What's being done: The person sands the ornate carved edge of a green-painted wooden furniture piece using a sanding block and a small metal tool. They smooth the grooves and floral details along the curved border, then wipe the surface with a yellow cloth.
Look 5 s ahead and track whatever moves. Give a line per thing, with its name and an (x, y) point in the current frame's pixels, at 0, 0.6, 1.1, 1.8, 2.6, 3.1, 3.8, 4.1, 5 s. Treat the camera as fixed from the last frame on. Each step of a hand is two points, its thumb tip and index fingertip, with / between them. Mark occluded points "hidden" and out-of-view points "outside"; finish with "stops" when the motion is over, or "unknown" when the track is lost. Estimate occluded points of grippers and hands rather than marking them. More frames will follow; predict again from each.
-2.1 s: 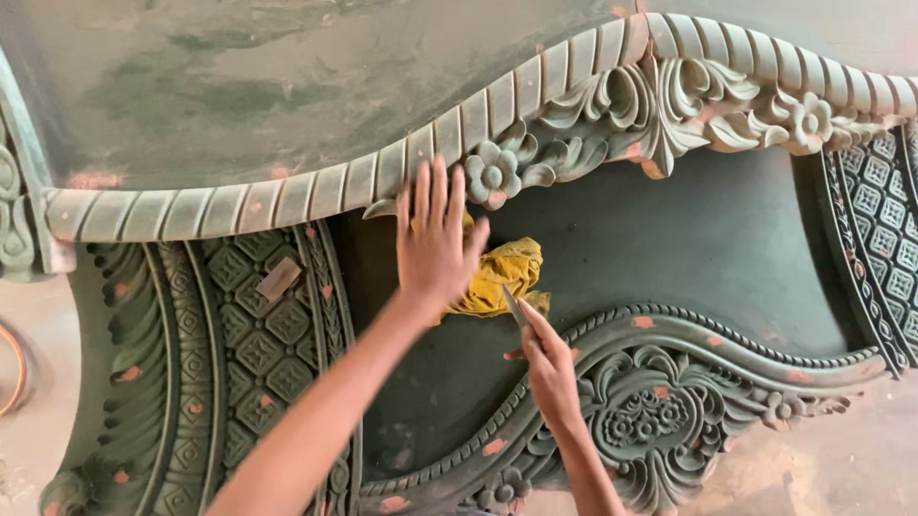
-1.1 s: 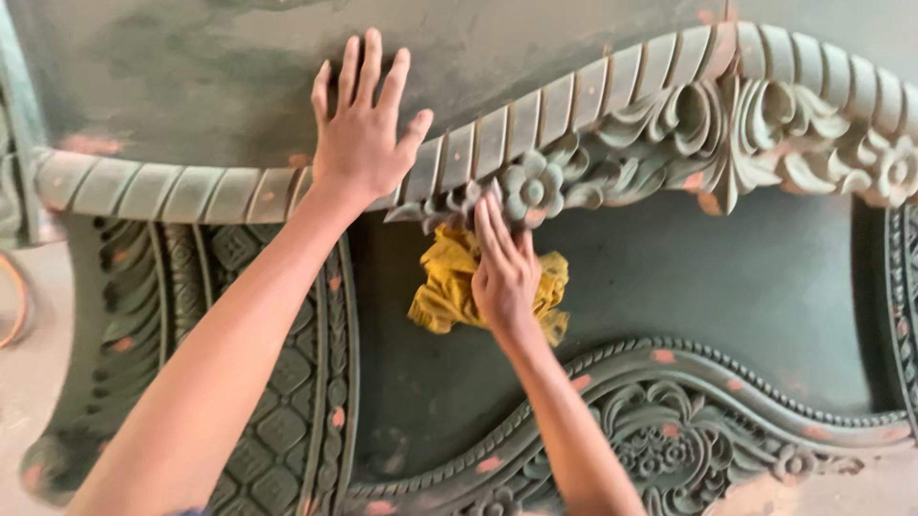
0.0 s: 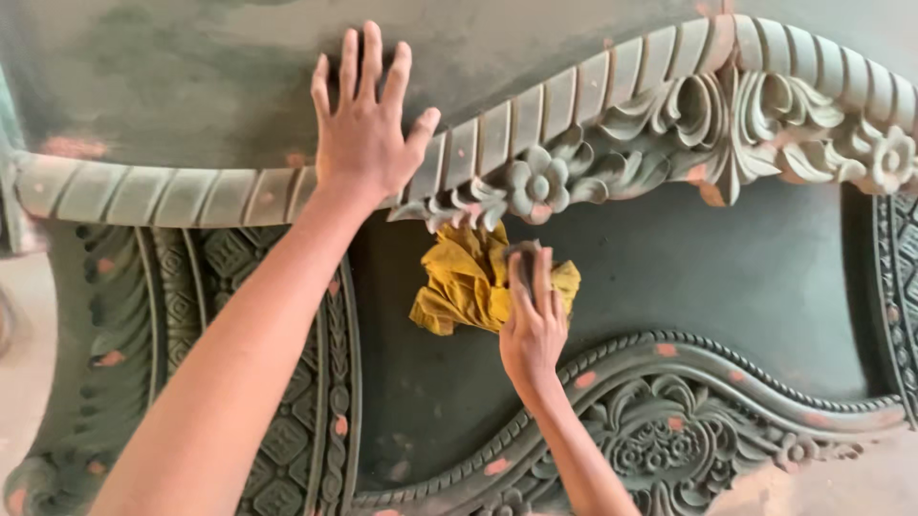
gray folded sandpaper strip: (524, 261) (484, 228) (461, 234) (457, 228) (478, 305) (420, 328) stops
brownish folded sandpaper piece: (275, 273) (275, 273) hidden hidden hidden hidden (408, 215) (410, 219) (417, 231)
left hand: (432, 117)/(402, 46) (432, 111)/(403, 42) (432, 111)/(403, 43) (434, 115)/(404, 45) (435, 111)/(409, 47) (437, 113)/(409, 43) (436, 113)/(408, 43) (436, 116)/(408, 45) (433, 89)/(406, 34)
right hand: (514, 291)/(506, 242) (488, 247)/(502, 226) (477, 229)/(491, 221) (476, 254)/(475, 246) (481, 304)/(520, 295) (277, 284)/(289, 255) (414, 242)/(417, 226) (407, 242)/(415, 196) (420, 243)/(418, 209)

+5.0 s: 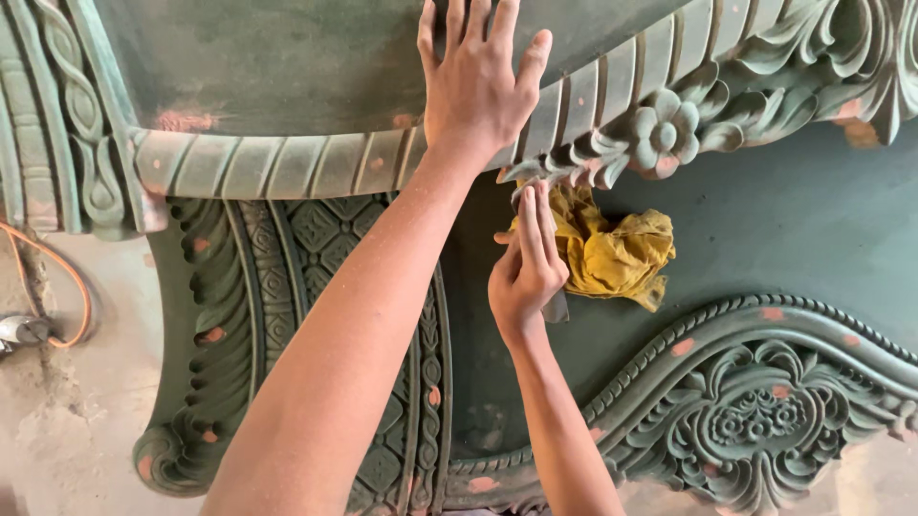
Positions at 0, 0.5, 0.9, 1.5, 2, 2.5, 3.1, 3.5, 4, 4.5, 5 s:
brownish folded sandpaper piece: (528, 193) (514, 205) (515, 152) (483, 215) (502, 221) (533, 160) (535, 183) (547, 166) (543, 202) (568, 144) (588, 206)
left hand: (545, 31)/outside (539, 33)/outside (535, 31)/outside (531, 25)/outside (532, 34)/(512, 2) (532, 41)/(513, 15) (534, 39)/(511, 5) stops
right hand: (524, 207)/(528, 169) (509, 238)/(512, 198) (494, 199)/(512, 162) (495, 228)/(512, 191) (516, 227)/(530, 192) (535, 199)/(543, 162) (543, 215)/(552, 180) (550, 212)/(564, 168) (550, 235)/(560, 197) (557, 182)/(573, 142) (578, 237)/(591, 208)

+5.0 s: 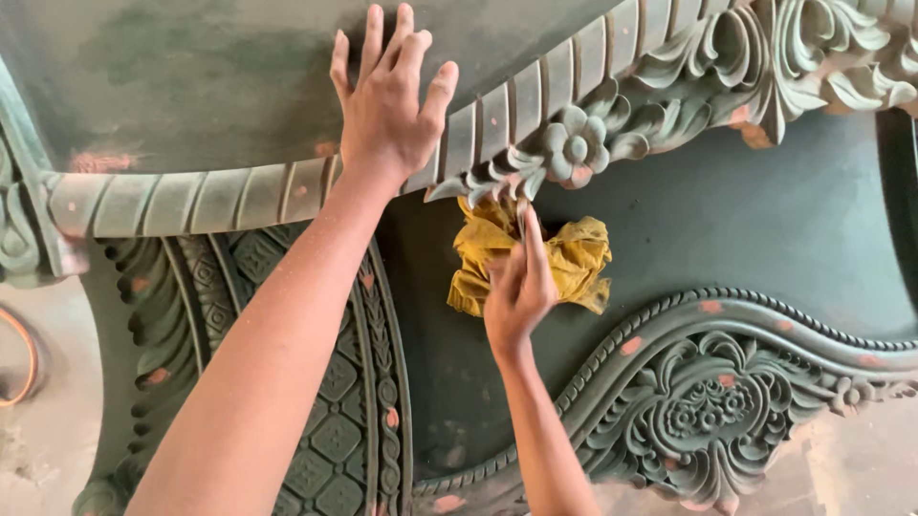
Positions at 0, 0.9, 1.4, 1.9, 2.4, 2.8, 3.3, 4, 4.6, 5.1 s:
brownish folded sandpaper piece: (519, 218) (509, 235) (544, 212) (523, 180) (525, 234) (568, 203) (579, 206) (524, 204) (517, 200) (532, 170)
left hand: (449, 68)/(426, 35) (449, 71)/(425, 39) (451, 72)/(424, 39) (451, 76)/(422, 42) (461, 75)/(424, 31) (457, 81)/(422, 40) (462, 86)/(423, 43) stops
right hand: (513, 247)/(522, 219) (517, 244)/(525, 218) (538, 220)/(556, 190) (539, 219)/(535, 173) (539, 248)/(535, 209) (548, 224)/(558, 196) (573, 218)/(577, 193) (522, 213)/(531, 198) (521, 194)/(526, 189) (528, 178)/(527, 177)

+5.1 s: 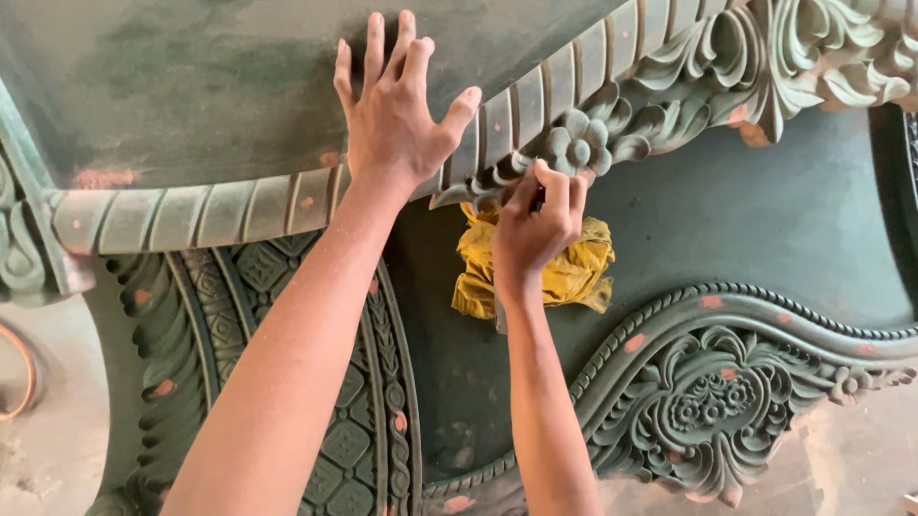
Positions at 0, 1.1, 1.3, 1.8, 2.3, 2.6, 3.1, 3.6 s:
brownish folded sandpaper piece: (535, 175) (515, 188) (509, 194) (513, 177) (511, 165) (538, 204) (510, 166) (509, 174)
right hand: (531, 183)/(531, 182) (529, 185)/(524, 181) (536, 189)/(523, 177) (531, 185)/(525, 172) (527, 191)/(509, 165) (539, 198)/(535, 175) (519, 181)/(518, 167) (510, 182)/(510, 172)

